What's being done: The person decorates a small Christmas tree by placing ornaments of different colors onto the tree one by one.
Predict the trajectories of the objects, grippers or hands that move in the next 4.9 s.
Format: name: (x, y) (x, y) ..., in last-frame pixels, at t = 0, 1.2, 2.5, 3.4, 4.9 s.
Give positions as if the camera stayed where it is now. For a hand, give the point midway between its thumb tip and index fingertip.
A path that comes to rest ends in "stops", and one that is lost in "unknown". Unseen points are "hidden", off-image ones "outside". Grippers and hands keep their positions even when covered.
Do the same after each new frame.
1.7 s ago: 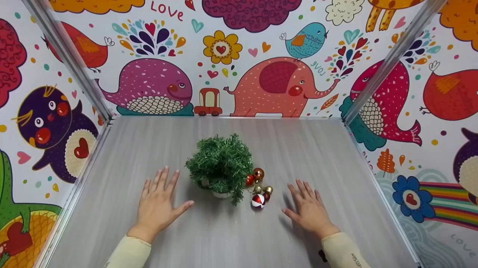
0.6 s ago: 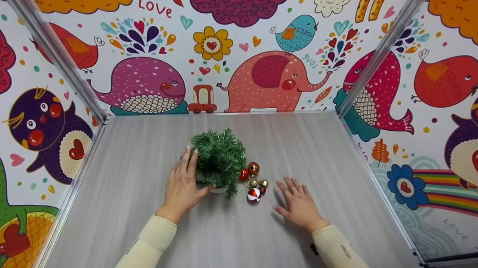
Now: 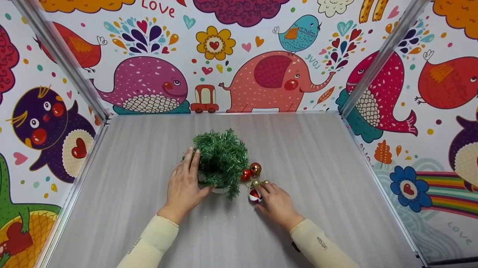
red and white ball ornament: (255, 195) (255, 193) (240, 194) (231, 192) (222, 199)
left hand: (205, 172) (204, 172) (204, 173) (212, 197) (209, 193)
right hand: (255, 199) (254, 196) (238, 197) (231, 195) (222, 202)

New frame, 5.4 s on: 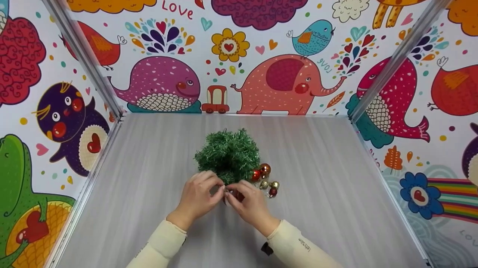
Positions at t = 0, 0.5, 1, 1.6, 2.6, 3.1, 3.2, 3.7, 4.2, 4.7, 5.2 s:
red and white ball ornament: (234, 197) (230, 194) (225, 190) (224, 190) (227, 192) (227, 192) (227, 192) (227, 192) (227, 192) hidden hidden
left hand: (223, 190) (220, 187) (220, 181) (221, 181) (224, 168) (224, 170) (224, 170) (221, 170) (215, 169) stops
right hand: (226, 195) (230, 189) (231, 181) (232, 182) (268, 190) (277, 195) (275, 196) (272, 196) stops

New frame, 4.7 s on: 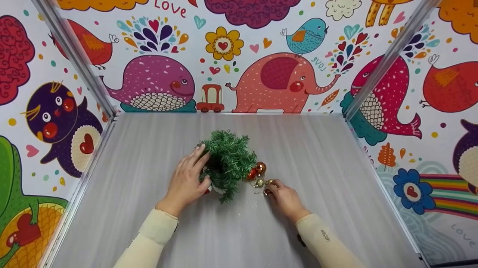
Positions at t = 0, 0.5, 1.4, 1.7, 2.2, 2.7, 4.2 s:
small dark red ball ornament: (268, 191) (268, 191) (267, 191) (264, 188) (257, 189) (243, 192) (234, 193)
left hand: (208, 168) (208, 170) (210, 171) (212, 175) (218, 182) (221, 187) (228, 193)
right hand: (266, 194) (266, 194) (266, 194) (263, 192) (256, 192) (242, 196) (235, 197)

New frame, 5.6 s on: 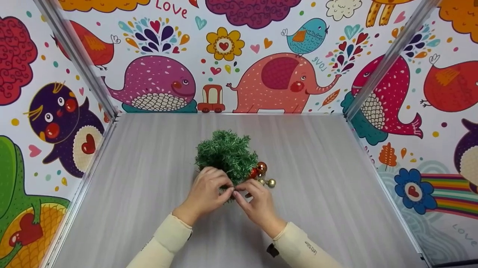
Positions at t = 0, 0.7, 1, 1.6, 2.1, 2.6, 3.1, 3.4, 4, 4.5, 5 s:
left hand: (231, 191) (229, 183) (228, 183) (228, 187) (231, 184) (238, 180) (239, 179) (237, 179) (228, 179) (218, 177) (214, 176)
right hand: (235, 194) (241, 186) (241, 187) (241, 190) (242, 191) (259, 192) (276, 186) (272, 186) stops

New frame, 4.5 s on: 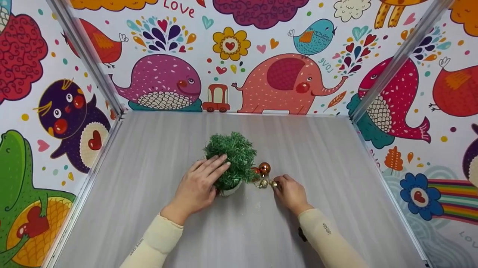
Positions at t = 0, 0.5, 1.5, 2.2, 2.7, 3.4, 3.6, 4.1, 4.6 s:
small gold ball ornament: (274, 184) (274, 184) (277, 181) (257, 185) (239, 190) (236, 193) (234, 194) stops
left hand: (220, 176) (217, 175) (221, 177) (226, 181) (232, 192) (221, 190) (221, 190) (225, 188) (228, 187)
right hand: (274, 187) (274, 187) (276, 185) (257, 189) (241, 193) (237, 196) (235, 198) (233, 194) (233, 190)

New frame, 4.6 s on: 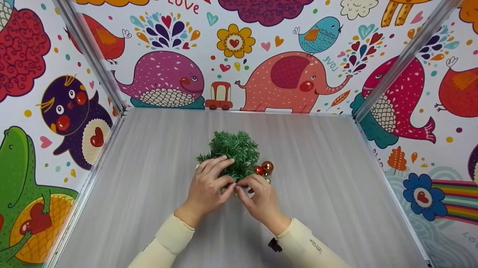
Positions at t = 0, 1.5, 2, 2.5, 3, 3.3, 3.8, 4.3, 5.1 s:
left hand: (232, 186) (230, 181) (229, 179) (228, 180) (228, 178) (230, 174) (232, 174) stops
right hand: (237, 189) (240, 184) (238, 184) (238, 183) (242, 183) (255, 182) (273, 184) (270, 185) (266, 186)

